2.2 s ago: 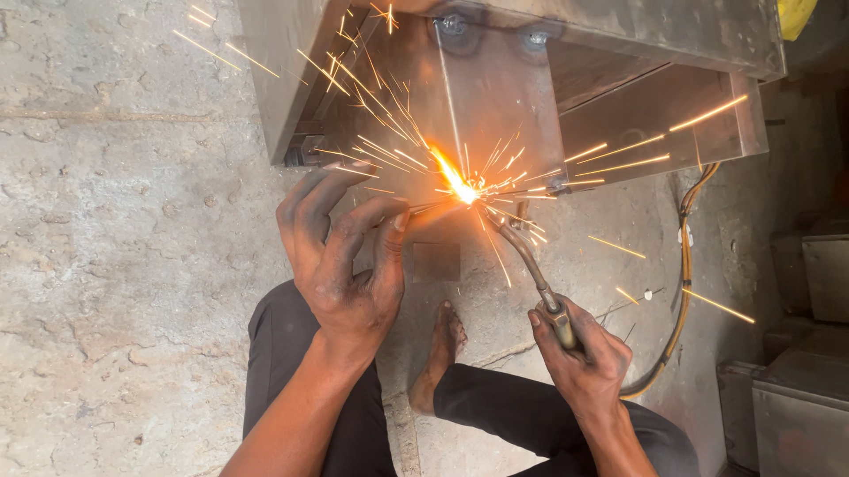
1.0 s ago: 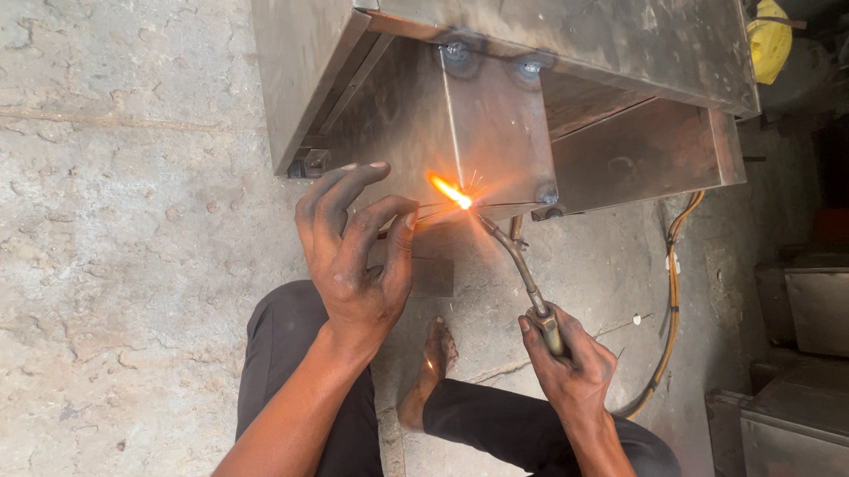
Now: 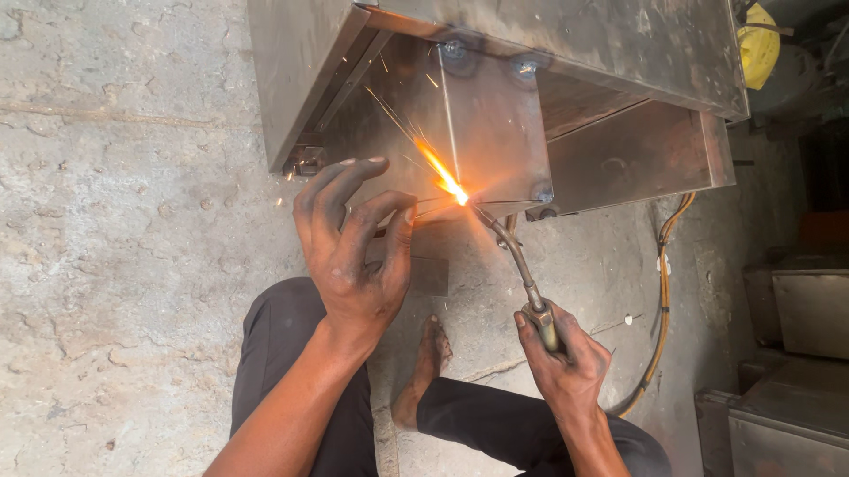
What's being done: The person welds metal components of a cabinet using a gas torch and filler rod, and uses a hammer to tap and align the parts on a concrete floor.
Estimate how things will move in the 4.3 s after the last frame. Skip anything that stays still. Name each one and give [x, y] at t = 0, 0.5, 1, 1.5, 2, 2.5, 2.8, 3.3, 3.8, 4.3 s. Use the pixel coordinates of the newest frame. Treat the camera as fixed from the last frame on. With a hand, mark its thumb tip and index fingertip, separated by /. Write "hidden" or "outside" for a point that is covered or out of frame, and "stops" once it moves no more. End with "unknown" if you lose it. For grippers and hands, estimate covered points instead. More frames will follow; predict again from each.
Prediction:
thin filler rod: [432, 200] [433, 202] [434, 198] [435, 199] [426, 192] [431, 202] [434, 203] [432, 205] [428, 204] [413, 196]
left hand: [413, 207]/[407, 201] [416, 211]/[411, 202] [414, 207]/[409, 197] [417, 210]/[413, 201] [405, 203]/[395, 197] [409, 214]/[398, 206] [413, 216]/[402, 207] [414, 217]/[405, 208] [414, 218]/[403, 209] [397, 211]/[385, 203]

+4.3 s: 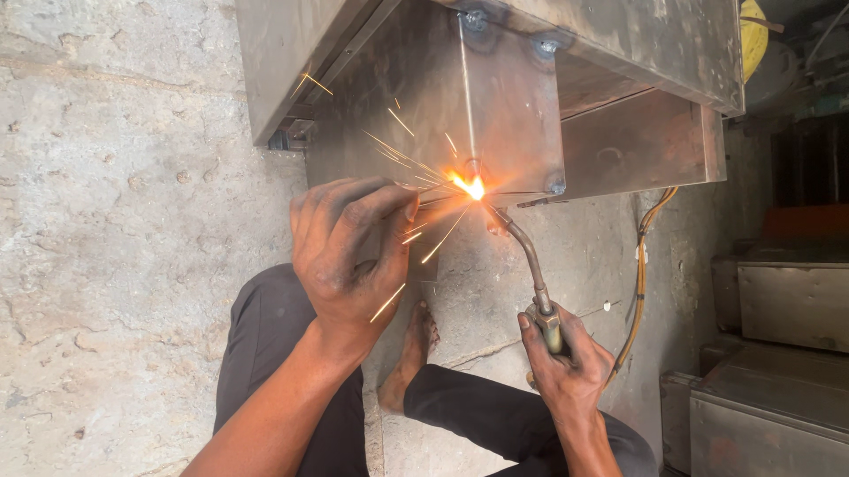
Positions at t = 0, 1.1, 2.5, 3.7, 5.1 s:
gas welding torch: [540, 289] [537, 287] [535, 276] [471, 355] [454, 346]
thin filler rod: [435, 188] [436, 201] [438, 195] [425, 255] [412, 231]
left hand: [415, 202]/[406, 195] [411, 201]/[402, 194] [406, 201]/[398, 191] [376, 278]/[387, 266] [380, 251]/[379, 237]
right hand: [525, 319]/[544, 302] [524, 319]/[542, 301] [523, 306]/[542, 290] [477, 382]/[493, 359] [440, 363]/[461, 351]

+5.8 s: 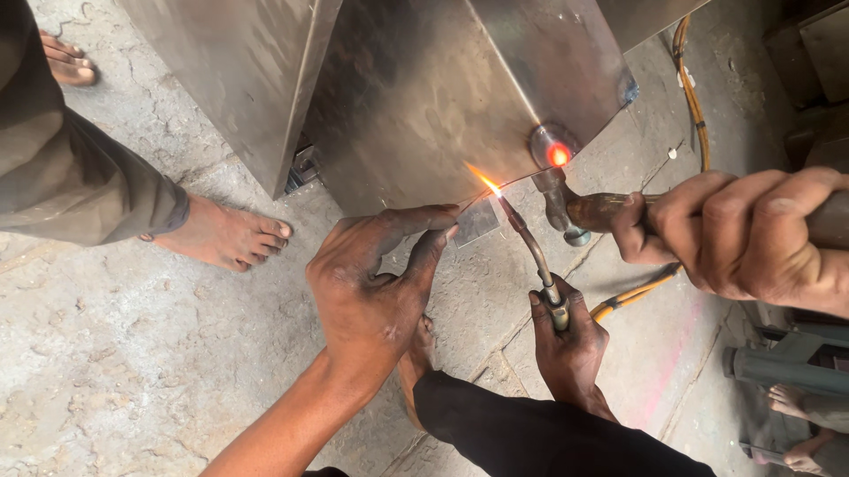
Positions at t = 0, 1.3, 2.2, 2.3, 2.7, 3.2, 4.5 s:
gas welding torch: [547, 278] [548, 281] [550, 281] [550, 281] [558, 292] [554, 292] [551, 285]
thin filler rod: [474, 199] [471, 197] [471, 196] [471, 196] [459, 200] [426, 197] [468, 198]
left hand: [451, 236]/[444, 219] [458, 231]/[448, 211] [457, 231]/[445, 210] [457, 232]/[447, 212] [441, 232]/[435, 215] [402, 212]/[393, 196] [460, 222]/[451, 200]
right hand: [535, 298]/[552, 278] [532, 296]/[547, 274] [531, 297]/[546, 277] [531, 298]/[546, 277] [527, 309]/[548, 305] [524, 310]/[546, 301] [530, 299]/[547, 278]

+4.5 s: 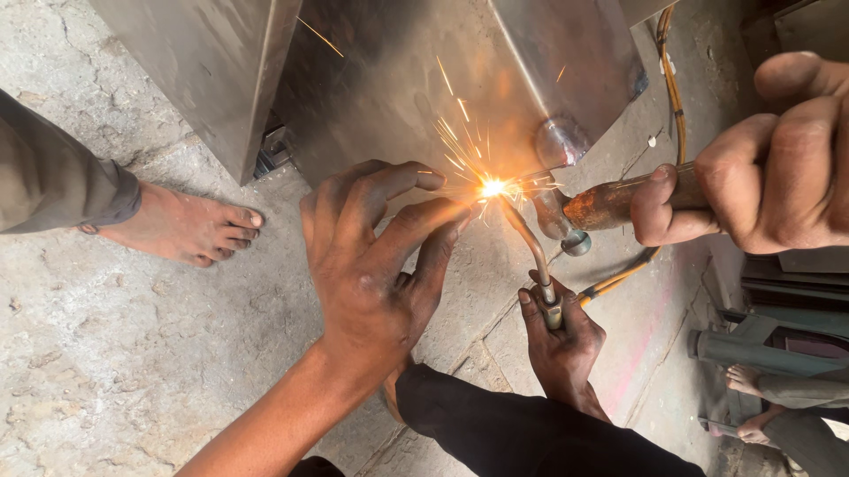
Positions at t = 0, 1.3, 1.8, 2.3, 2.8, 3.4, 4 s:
gas welding torch: [545, 281] [539, 280] [534, 275] [534, 279] [532, 280] [525, 286] [520, 287]
thin filler rod: [475, 200] [472, 197] [471, 196] [468, 199] [467, 202] [341, 189] hidden
left hand: [465, 225]/[458, 203] [447, 227]/[443, 198] [453, 225]/[450, 201] [461, 222]/[456, 204] [451, 227]/[456, 199] [325, 224]/[300, 230] [175, 262]/[163, 256]
right hand: [524, 295]/[541, 274] [522, 300]/[541, 280] [520, 296]/[538, 274] [519, 298]/[535, 276] [517, 298]/[535, 277] [512, 304]/[529, 284] [514, 322]/[525, 304]

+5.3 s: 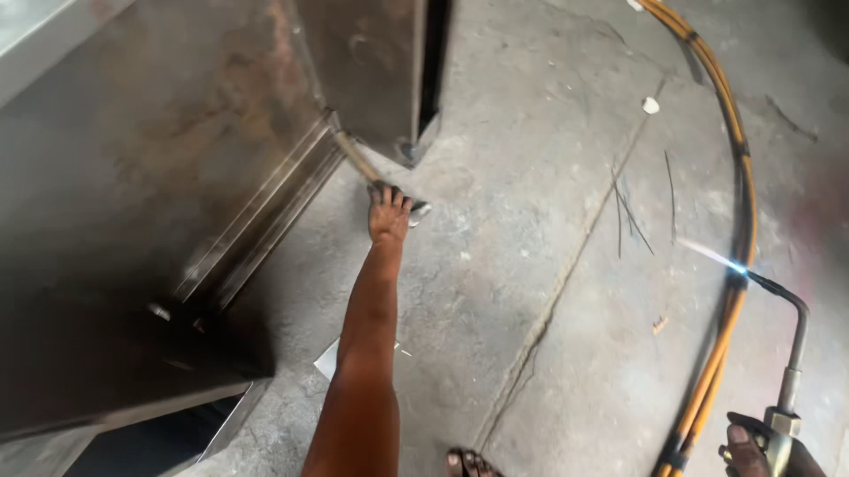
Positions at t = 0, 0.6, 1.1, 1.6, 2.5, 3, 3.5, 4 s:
gas welding torch: [792, 374] [677, 384] outside outside outside outside outside outside
wooden-handled ball-peen hammer: [374, 180] outside outside outside outside outside outside outside
left hand: [410, 204]/[410, 184] outside outside outside outside outside stops
right hand: [722, 407]/[726, 407] [641, 395]/[644, 391] outside outside outside outside outside outside

